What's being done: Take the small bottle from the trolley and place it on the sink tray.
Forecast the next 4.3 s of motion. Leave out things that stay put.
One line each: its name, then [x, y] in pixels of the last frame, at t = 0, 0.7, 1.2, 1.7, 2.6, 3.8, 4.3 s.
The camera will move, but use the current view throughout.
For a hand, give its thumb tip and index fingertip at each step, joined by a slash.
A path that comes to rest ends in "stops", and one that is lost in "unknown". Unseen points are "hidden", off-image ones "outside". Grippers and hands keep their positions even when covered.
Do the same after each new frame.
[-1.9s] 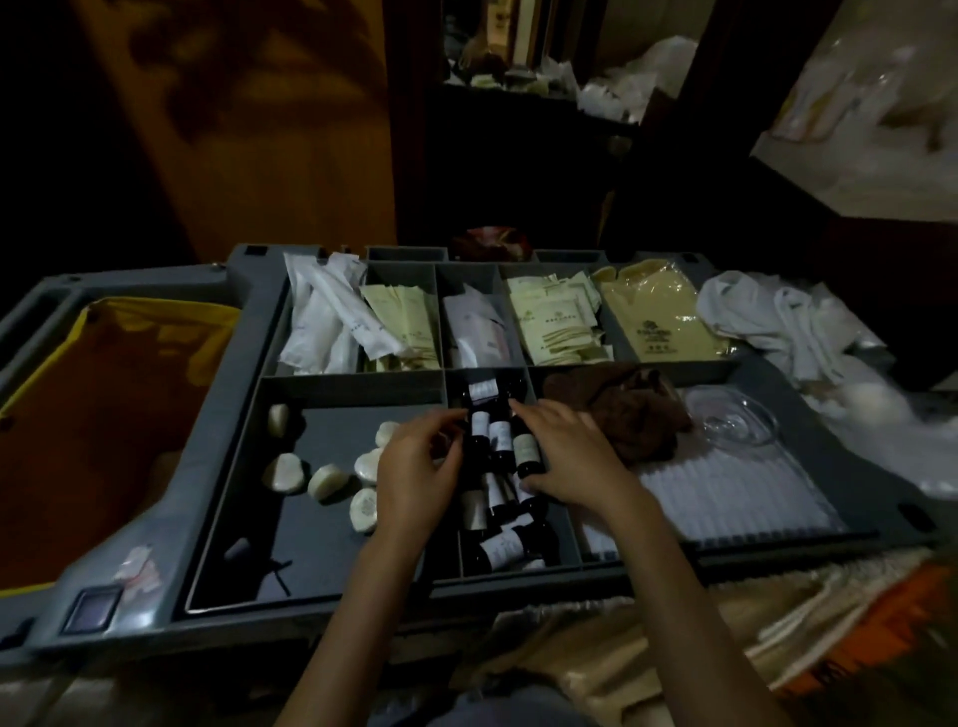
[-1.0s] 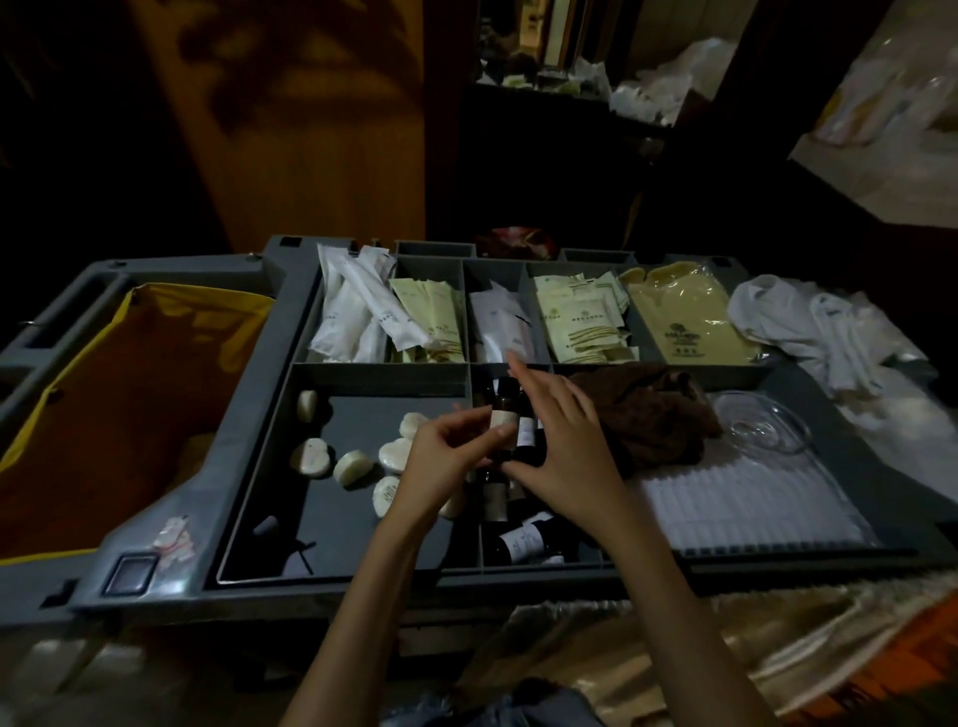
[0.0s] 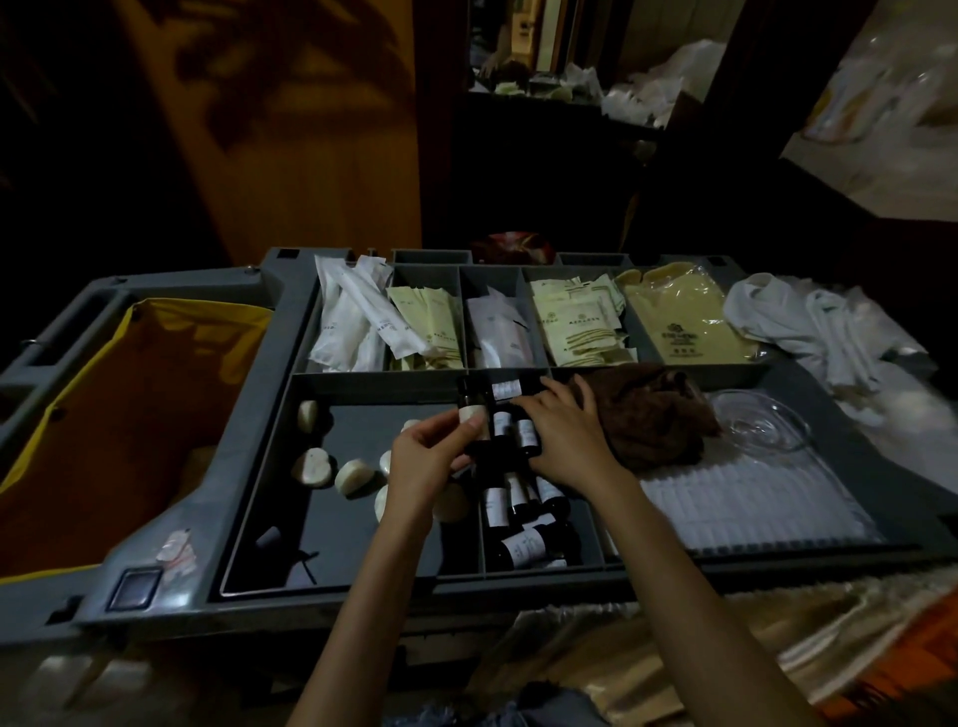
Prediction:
small dark bottle with cream label: [473, 415] [474, 415] [483, 415] [495, 423] [632, 479] hidden hidden
small dark bottle with white label: [527, 433] [528, 438] [533, 417] [526, 430] [677, 478] hidden hidden
left hand: [476, 415]/[475, 407] [478, 417]/[475, 408] [492, 425]/[489, 407] [500, 440]/[496, 408] [633, 505]/[637, 467] unknown
right hand: [522, 451]/[512, 391] [519, 458]/[514, 394] [510, 449]/[535, 372] [507, 466]/[523, 375] [644, 482]/[657, 450] unknown

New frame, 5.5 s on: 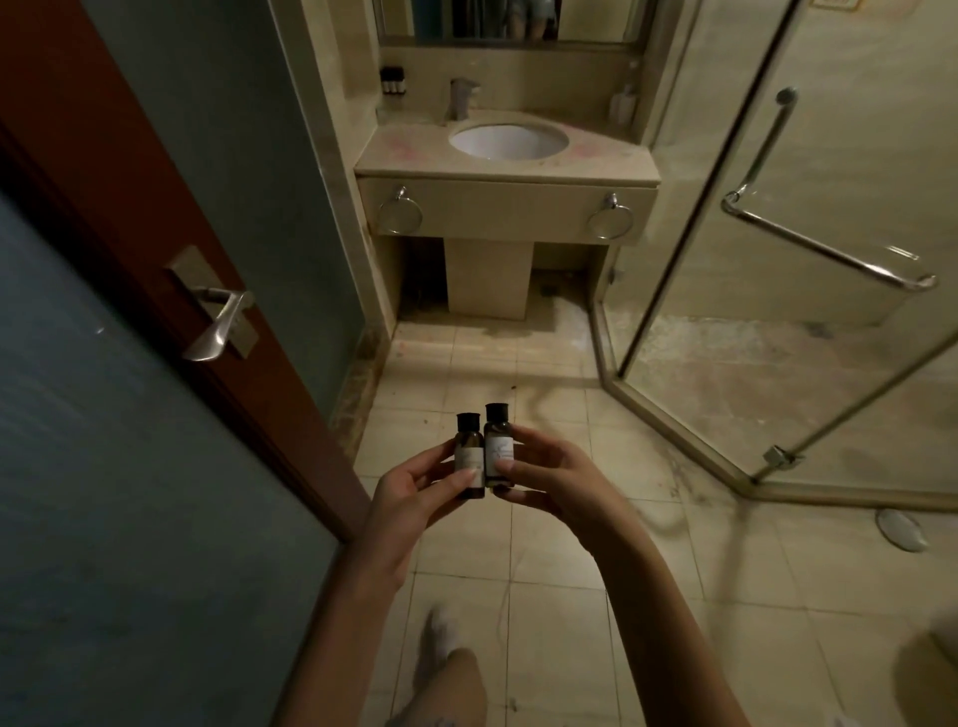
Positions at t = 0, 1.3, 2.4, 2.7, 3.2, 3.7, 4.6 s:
small dark bottle with cream label: [470, 456] [479, 159] [448, 60] [430, 59] [403, 50] [404, 79] [404, 94]
small dark bottle with white label: [498, 447] [494, 145] [458, 52] [439, 53] [410, 45] [410, 76] [411, 77]
left hand: [473, 480]/[467, 440] [479, 160]/[475, 149] [450, 61]/[448, 50] [432, 60]/[432, 48] [403, 47]/[403, 44] [405, 77]/[403, 74] [405, 94]/[402, 89]
right hand: [498, 466]/[494, 425] [491, 155]/[495, 136] [456, 55]/[455, 50] [437, 56]/[436, 50] [409, 47]/[408, 44] [409, 78]/[409, 76] [410, 83]/[412, 73]

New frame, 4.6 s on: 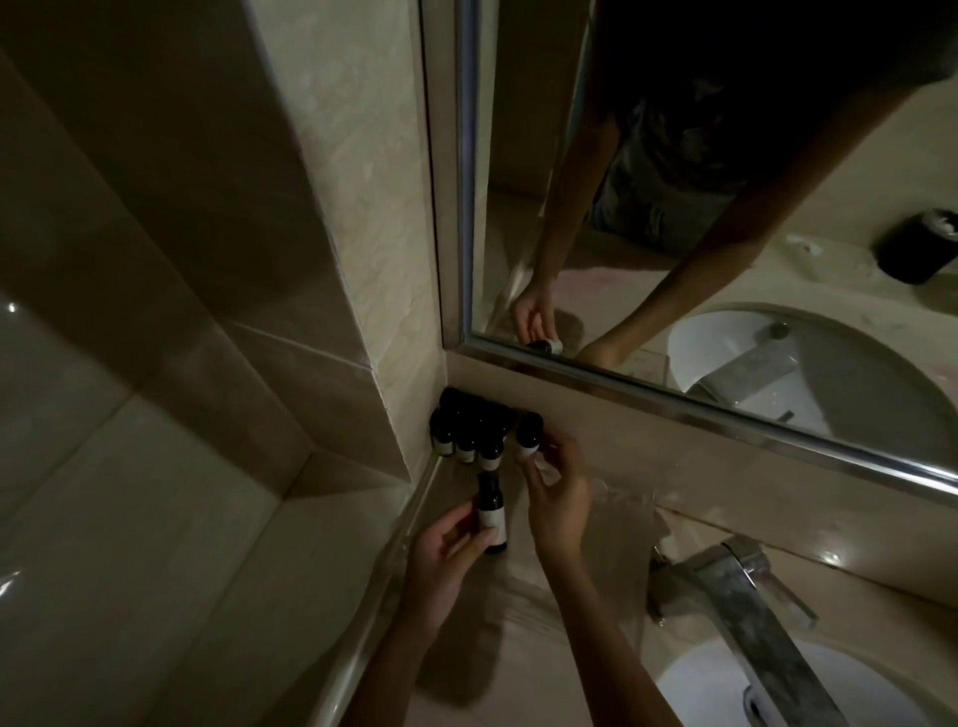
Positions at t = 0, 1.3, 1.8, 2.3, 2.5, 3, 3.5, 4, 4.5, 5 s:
small dark bottle with cream label: [491, 514] [498, 517] [517, 467] [512, 458] [511, 459] [511, 459] [511, 459] [511, 459] hidden hidden
left hand: [494, 536]/[486, 501] [490, 539]/[488, 501] [493, 541]/[487, 499] [494, 542]/[491, 500] [494, 539]/[491, 501] [515, 699]/[514, 677] outside unknown
right hand: [521, 455]/[536, 431] [494, 521]/[497, 498] [508, 482]/[522, 460] [508, 469]/[526, 466] [513, 476]/[523, 475] [580, 685]/[585, 690] outside unknown

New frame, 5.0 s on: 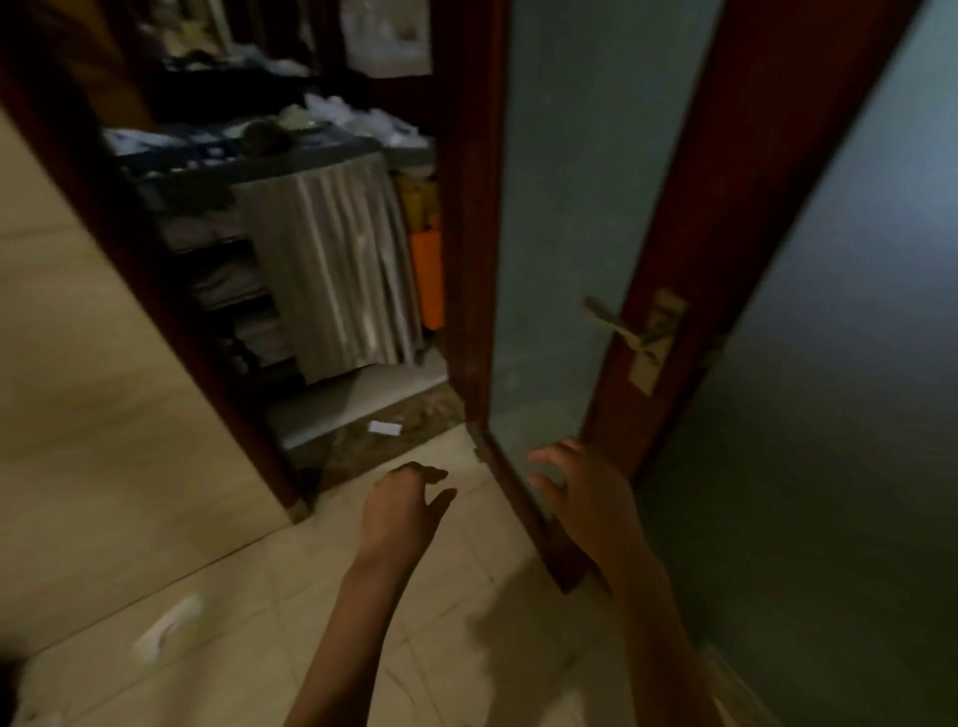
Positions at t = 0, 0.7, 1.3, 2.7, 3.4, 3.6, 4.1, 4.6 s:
left hand: [456, 481]/[447, 461] [333, 384]/[327, 380] [351, 302]/[347, 299] [249, 200]/[244, 196] [194, 151]/[189, 147] [196, 158]/[191, 155] [204, 169]/[195, 165] [207, 170]/[196, 165]
right hand: [532, 463]/[529, 451] [385, 354]/[380, 345] [383, 276]/[378, 271] [272, 191]/[270, 189] [224, 144]/[221, 142] [222, 147]/[219, 145] [218, 155]/[215, 153] [213, 157]/[213, 154]

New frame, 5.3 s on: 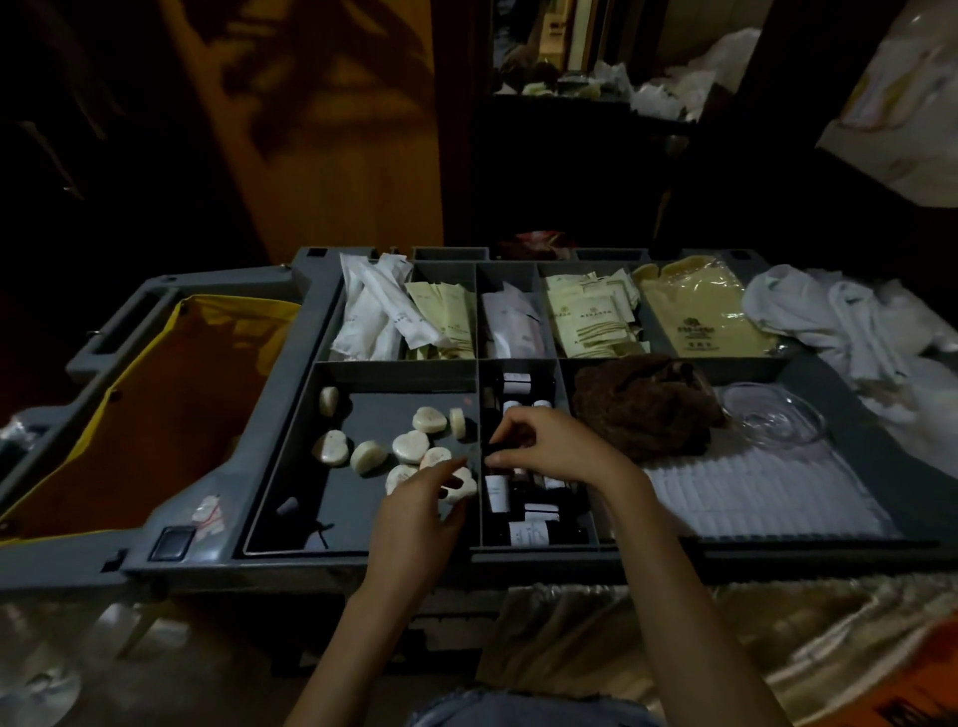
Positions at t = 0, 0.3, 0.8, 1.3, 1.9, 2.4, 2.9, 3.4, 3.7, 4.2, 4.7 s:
small dark bottle with white label: [497, 489] [497, 486] [478, 449] [457, 458] [450, 450] [448, 451] [447, 449] [452, 446] [568, 461] outside outside
small dark bottle with white label: [516, 470] [516, 470] [516, 470] [516, 470] [516, 470] [512, 463] [485, 429] [482, 445] [605, 474] outside hidden
left hand: [461, 498]/[465, 452] [469, 482]/[458, 442] [458, 464]/[466, 450] [463, 473]/[469, 456] [461, 470]/[464, 451] [456, 467]/[458, 447] [455, 463]/[457, 445] [458, 469]/[460, 448] [577, 483]/[578, 459] outside unknown
right hand: [484, 460]/[490, 446] [477, 458]/[486, 441] [475, 413]/[474, 400] [460, 411]/[451, 404] [495, 458]/[502, 433] [504, 499]/[497, 423] [485, 455]/[470, 394] [479, 465]/[471, 421] [592, 491]/[591, 460] outside unknown

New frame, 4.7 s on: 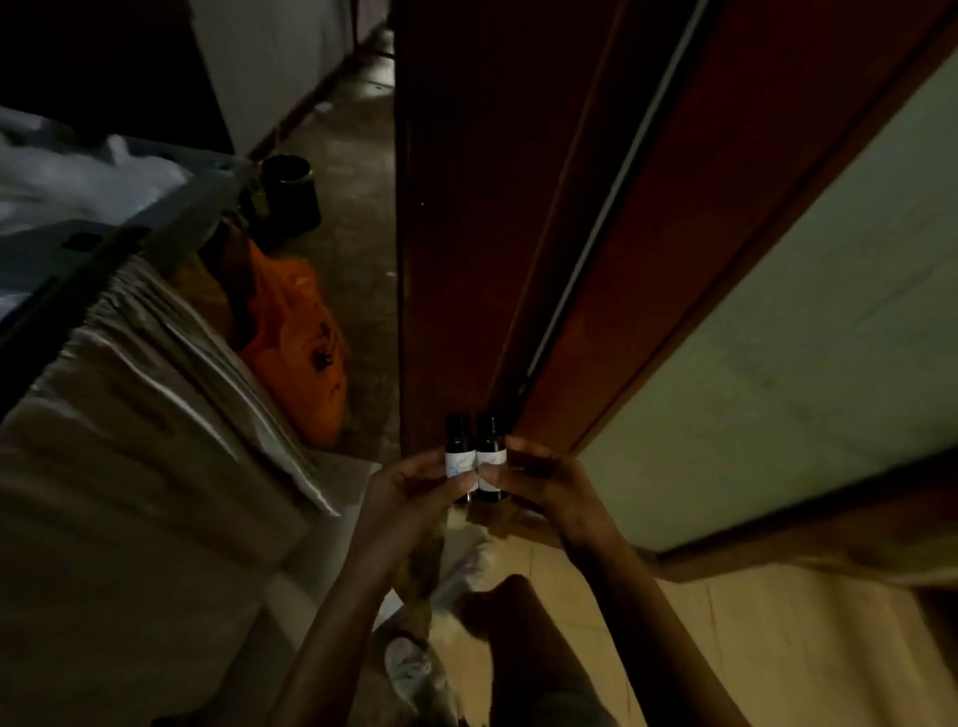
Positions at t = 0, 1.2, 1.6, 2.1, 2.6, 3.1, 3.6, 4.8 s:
small dark bottle with white label: [461, 459] outside outside outside outside outside outside outside
small dark bottle with white label: [491, 459] outside outside outside outside outside outside outside
left hand: [473, 480]/[468, 453] outside outside outside outside outside outside outside
right hand: [486, 470]/[484, 448] outside outside outside outside outside outside outside

